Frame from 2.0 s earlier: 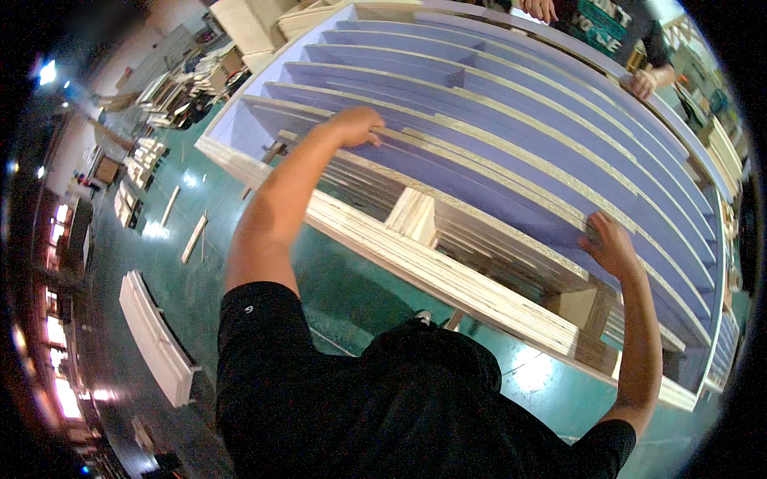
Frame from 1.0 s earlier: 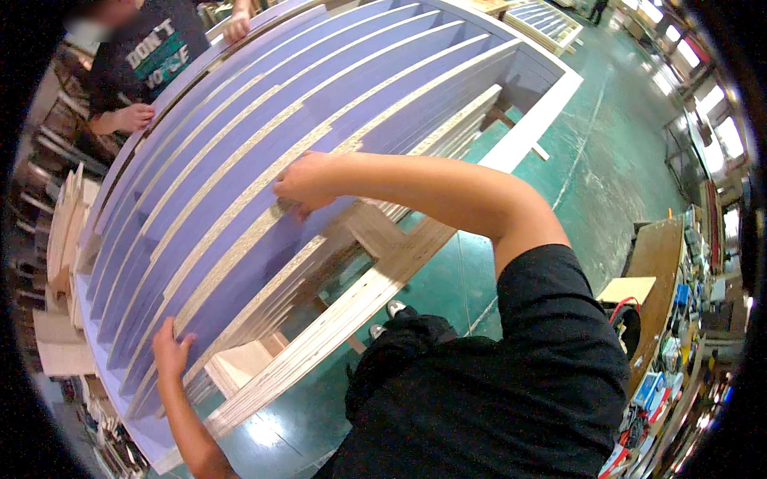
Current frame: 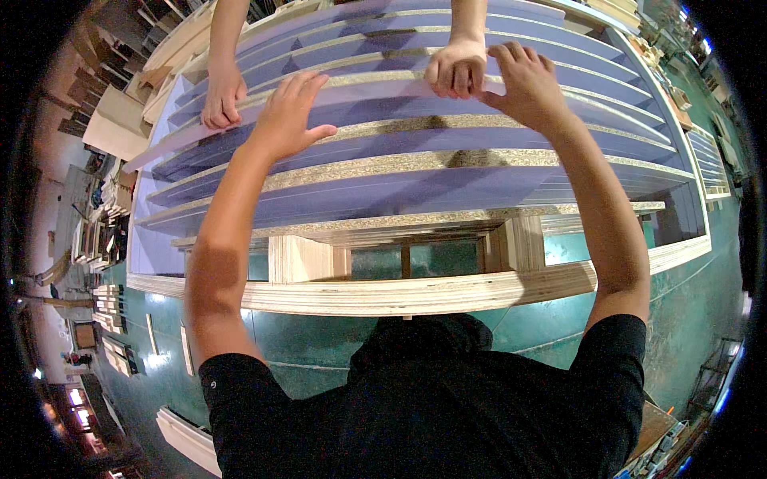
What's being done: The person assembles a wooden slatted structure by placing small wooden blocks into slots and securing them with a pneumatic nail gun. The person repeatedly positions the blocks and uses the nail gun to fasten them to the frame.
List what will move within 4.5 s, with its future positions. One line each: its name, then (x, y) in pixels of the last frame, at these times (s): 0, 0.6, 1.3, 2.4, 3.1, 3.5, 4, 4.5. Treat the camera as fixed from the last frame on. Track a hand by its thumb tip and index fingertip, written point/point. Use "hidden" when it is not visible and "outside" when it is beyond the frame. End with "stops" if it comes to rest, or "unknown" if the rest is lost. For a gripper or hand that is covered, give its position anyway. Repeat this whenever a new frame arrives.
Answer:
short purple particleboard panel: (360, 99) (406, 126) (429, 125) (343, 140) (338, 138) (338, 134) (357, 135) (350, 134)
left hand: (330, 121)/(323, 78) (335, 141)/(336, 115) (353, 142)/(352, 121) (285, 170)/(286, 143) (248, 180)/(246, 154) (249, 177)/(250, 147) (266, 168)/(268, 143) (263, 170)/(267, 140)
right hand: (491, 89)/(494, 55) (521, 124)/(508, 105) (531, 124)/(524, 113) (423, 142)/(424, 123) (432, 137)/(435, 115) (437, 136)/(440, 114) (456, 132)/(453, 106) (447, 125)/(449, 105)

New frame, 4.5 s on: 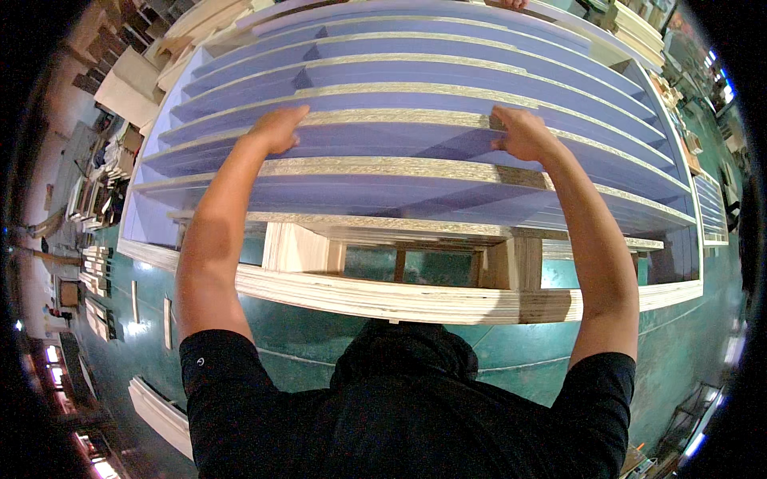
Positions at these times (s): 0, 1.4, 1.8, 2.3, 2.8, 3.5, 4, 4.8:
short purple particleboard panel: (395, 123) (424, 127) stops
short purple particleboard panel: hidden (421, 83) (431, 81) (444, 82) (429, 85) (390, 68) (419, 76) (440, 75)
left hand: (296, 139)/(306, 110) (355, 96)/(366, 67) (354, 96)/(359, 75) (382, 75)/(376, 85) (374, 102)/(382, 89) (272, 107)/(279, 90) (254, 114)/(262, 96) (291, 107)/(299, 85)
right hand: (493, 138)/(499, 119) (552, 114)/(546, 92) (552, 107)/(545, 94) (568, 120)/(582, 110) (558, 119)/(572, 109) (529, 118)/(528, 97) (509, 114)/(504, 90) (509, 113)/(506, 90)

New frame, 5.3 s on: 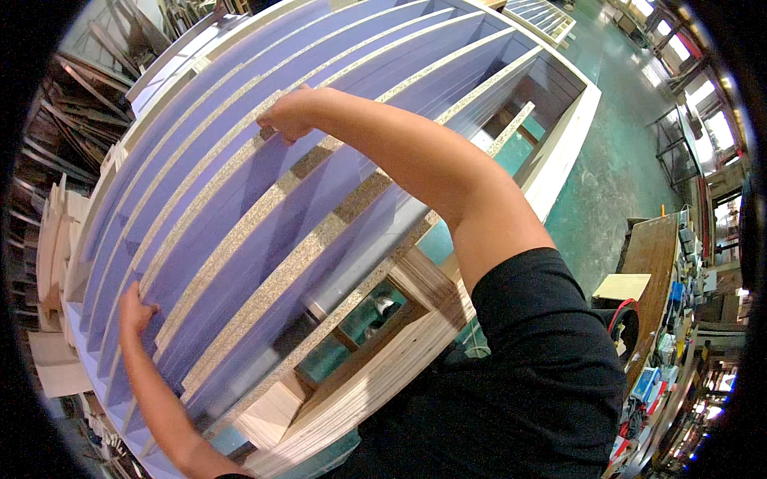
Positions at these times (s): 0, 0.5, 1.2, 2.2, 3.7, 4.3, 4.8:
short purple particleboard panel: (195, 206) (207, 186) (216, 183) (192, 187) hidden hidden (228, 309)
yellow pneumatic nail gun: hidden hidden hidden hidden (602, 311) (640, 355) (562, 343)
left hand: (156, 310)/(135, 283) (150, 311)/(139, 296) (154, 306)/(142, 287) (150, 294)/(137, 272) (486, 390)/(479, 385) (447, 387)/(443, 387) (340, 410)/(326, 398)
right hand: (292, 143)/(269, 129) (327, 84)/(310, 88) (338, 83)/(317, 85) (305, 178)/(269, 166) (594, 315)/(598, 314) (632, 351)/(643, 348) (559, 357)/(557, 341)

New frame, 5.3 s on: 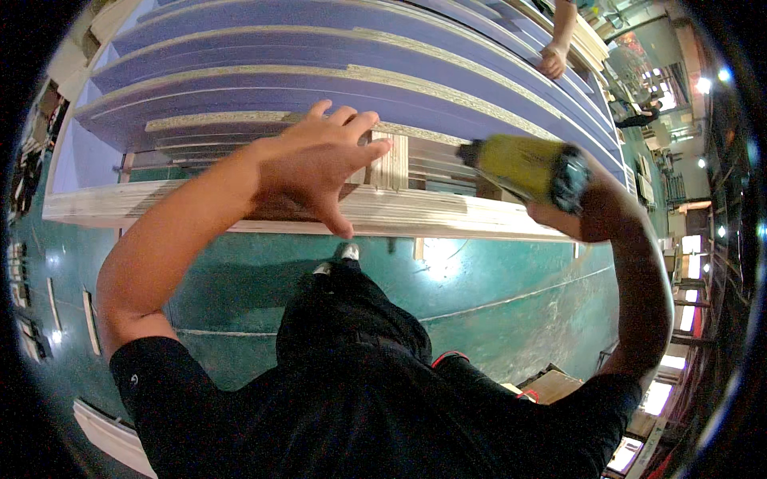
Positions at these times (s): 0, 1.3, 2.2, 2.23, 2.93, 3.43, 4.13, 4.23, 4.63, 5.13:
yellow pneumatic nail gun: (525, 170) (439, 114) (572, 163) (571, 160) (570, 164) (565, 162) (575, 171) (575, 172) (586, 197) (362, 318)
left hand: (333, 233)/(385, 140) (339, 227)/(365, 155) (433, 204)/(449, 144) (446, 208)/(465, 148) (516, 230)/(532, 178) (516, 224)/(514, 186) (514, 232)/(538, 181) (514, 232)/(539, 181) (490, 226)/(511, 180) (206, 291)/(208, 270)
right hand: (536, 214)/(537, 152) (464, 151)/(438, 116) (581, 190)/(573, 157) (581, 189)/(573, 158) (580, 189)/(567, 160) (576, 188)/(563, 162) (583, 197)/(571, 171) (583, 198)/(571, 172) (594, 223)/(589, 195) (370, 346)/(358, 312)

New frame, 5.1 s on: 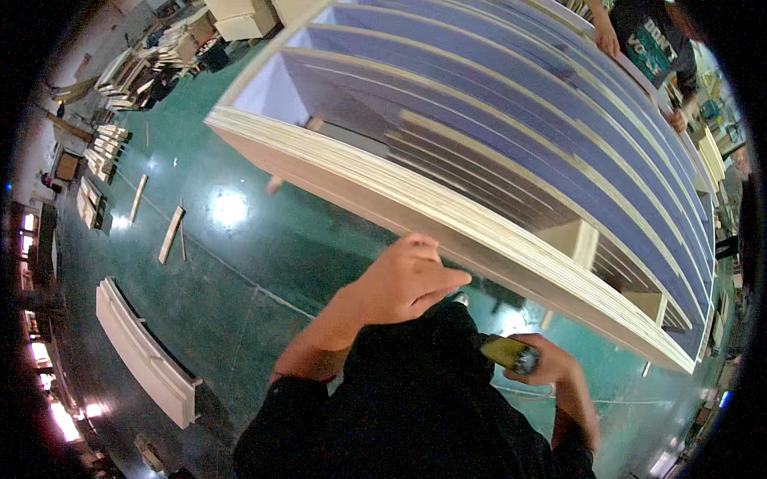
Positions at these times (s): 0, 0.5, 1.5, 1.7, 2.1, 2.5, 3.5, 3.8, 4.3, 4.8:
yellow pneumatic nail gun: (508, 353) (421, 316) (243, 282) (250, 264) (245, 255) (152, 210) (243, 60) (243, 61) (240, 64) (221, 76)
left hand: (448, 289)/(466, 276) (240, 107)/(246, 93) (297, 49)/(310, 49) (293, 53)/(310, 47) (245, 58)/(283, 42) (260, 62)/(284, 65) (261, 65)/(284, 61) (256, 65)/(284, 63) (259, 66)/(283, 61) (265, 51)/(289, 36)
right hand: (506, 376)/(505, 348) (413, 325)/(421, 327) (234, 287)/(235, 290) (241, 270)/(242, 273) (245, 244)/(251, 248) (147, 197)/(165, 211) (214, 62)/(249, 66) (218, 65)/(250, 66) (214, 66)/(245, 70) (197, 75)/(220, 87)

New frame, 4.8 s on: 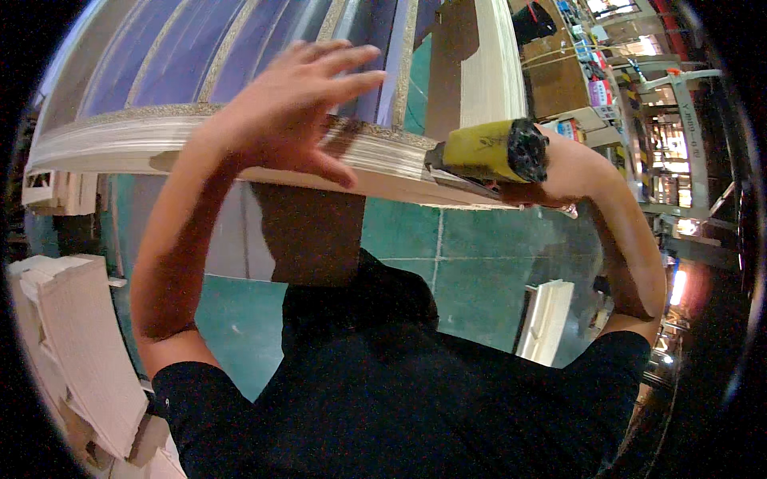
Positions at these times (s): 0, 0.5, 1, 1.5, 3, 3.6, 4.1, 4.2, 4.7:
yellow pneumatic nail gun: (489, 153) (449, 133) (367, 75) (386, 80) (236, 45) (255, 80) (218, 103) (193, 88) (159, 62)
left hand: (338, 173)/(378, 74) (270, 151)/(311, 76) (288, 156)/(316, 86) (289, 155)/(316, 88) (194, 146)/(220, 67) (198, 150)/(222, 66) (134, 147)/(145, 69) (138, 147)/(153, 72) (147, 149)/(160, 79)
right hand: (503, 204)/(487, 160) (477, 197)/(441, 134) (391, 130)/(364, 73) (405, 136)/(386, 92) (240, 98)/(245, 69) (266, 131)/(250, 93) (228, 175)/(223, 100) (199, 148)/(201, 89) (157, 110)/(162, 65)

